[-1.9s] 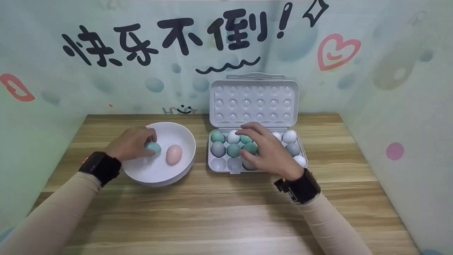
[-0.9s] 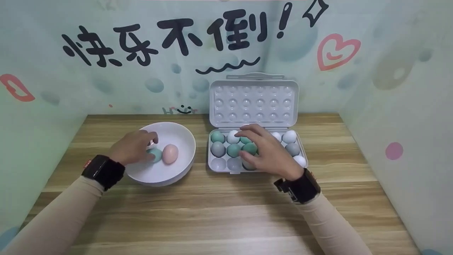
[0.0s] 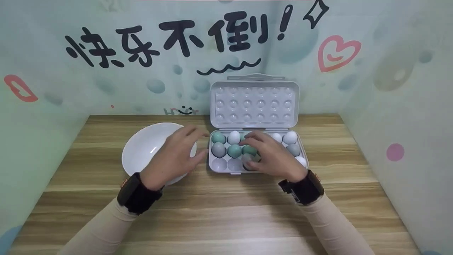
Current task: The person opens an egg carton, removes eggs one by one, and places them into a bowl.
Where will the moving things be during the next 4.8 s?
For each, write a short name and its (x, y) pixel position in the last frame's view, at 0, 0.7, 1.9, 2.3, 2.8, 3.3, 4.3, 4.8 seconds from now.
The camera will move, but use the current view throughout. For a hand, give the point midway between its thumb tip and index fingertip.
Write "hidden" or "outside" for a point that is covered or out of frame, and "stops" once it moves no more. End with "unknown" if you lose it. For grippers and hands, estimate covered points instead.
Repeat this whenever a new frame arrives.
grey egg: (249, 164) (249, 162) (242, 149) (234, 153) (233, 156) (214, 146) (161, 139) (155, 148)
left hand: (206, 138) (228, 153) (229, 149) (231, 150) (232, 151) (213, 141) (162, 136) (156, 144)
right hand: (242, 149) (243, 154) (240, 143) (234, 145) (234, 146) (240, 141) (256, 145) (259, 146)

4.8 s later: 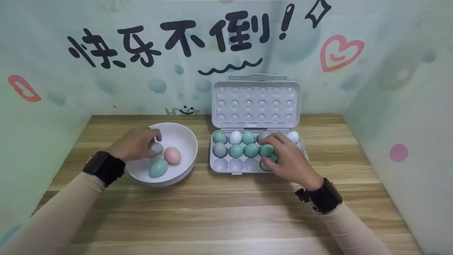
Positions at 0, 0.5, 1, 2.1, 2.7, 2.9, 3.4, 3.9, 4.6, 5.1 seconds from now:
grey egg: (156, 148) (153, 154) (157, 155) (158, 158) stops
green egg: (266, 164) (266, 164) (266, 164) (266, 164) (268, 164) (267, 164) (267, 164) (261, 154) (249, 158) (247, 159)
left hand: (158, 143) (157, 149) (157, 148) (233, 149) (238, 157) (238, 159) (238, 158) (242, 150) (248, 155) (248, 156)
right hand: (260, 146) (261, 147) (261, 148) (261, 153) (262, 157) (261, 158) (261, 157) (259, 147) (253, 148) (252, 149)

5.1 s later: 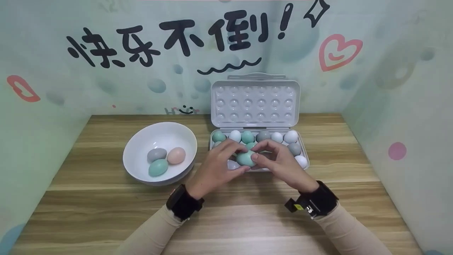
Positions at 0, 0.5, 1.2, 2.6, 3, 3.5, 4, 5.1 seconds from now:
green egg: (246, 158) (237, 150) (179, 136) (163, 150) stops
left hand: (247, 155) (236, 146) (179, 132) (165, 146) (165, 143) (196, 134) (233, 154) (245, 160)
right hand: (251, 148) (258, 141) (266, 143) (271, 146) (271, 148) (278, 154) (278, 156) (276, 158)

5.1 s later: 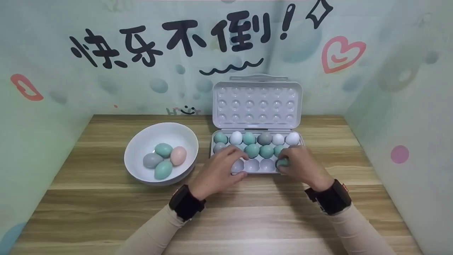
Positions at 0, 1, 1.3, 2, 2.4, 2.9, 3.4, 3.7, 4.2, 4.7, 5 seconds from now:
green egg: (283, 163) (254, 157) (251, 159) (243, 153) (227, 143) (193, 143) (175, 154) (173, 161) (173, 167) stops
left hand: (247, 161) (248, 153) (250, 155) (243, 149) (227, 139) (194, 140) (177, 152) (174, 158) (175, 163) (174, 161) (190, 147)
right hand: (278, 159) (255, 149) (253, 150) (259, 144) (270, 137) (272, 138) (271, 143) (273, 146) (275, 147) (278, 145) (285, 143)

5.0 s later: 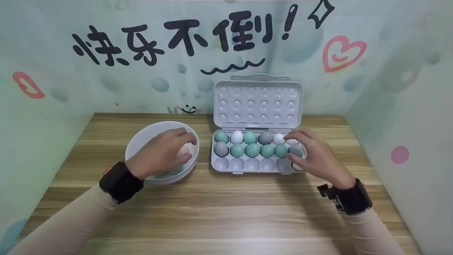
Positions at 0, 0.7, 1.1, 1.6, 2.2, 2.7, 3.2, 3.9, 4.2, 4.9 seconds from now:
white egg: (298, 165) (298, 165) (298, 165) (299, 164) (298, 164) (278, 158) (259, 158) (245, 160) (241, 159) (190, 138)
left hand: (191, 146) (240, 155) (244, 160) (244, 162) (243, 163) (245, 158) (247, 156) (246, 156) (242, 154) (193, 134)
right hand: (286, 143) (293, 151) (293, 155) (293, 158) (293, 158) (276, 152) (260, 151) (247, 153) (249, 150) (257, 142)

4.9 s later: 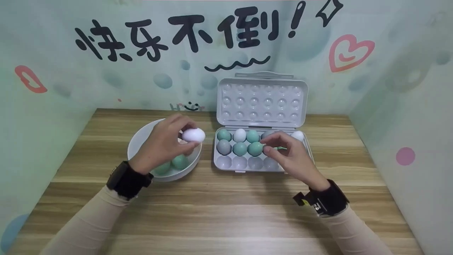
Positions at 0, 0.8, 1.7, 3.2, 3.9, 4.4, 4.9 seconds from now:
white egg: (193, 135) (185, 151) (187, 157) hidden hidden hidden hidden
left hand: (196, 132) (187, 147) (191, 143) (213, 145) stops
right hand: (262, 141) (262, 142) (261, 144) (219, 143) (220, 142) (226, 140) (229, 139)

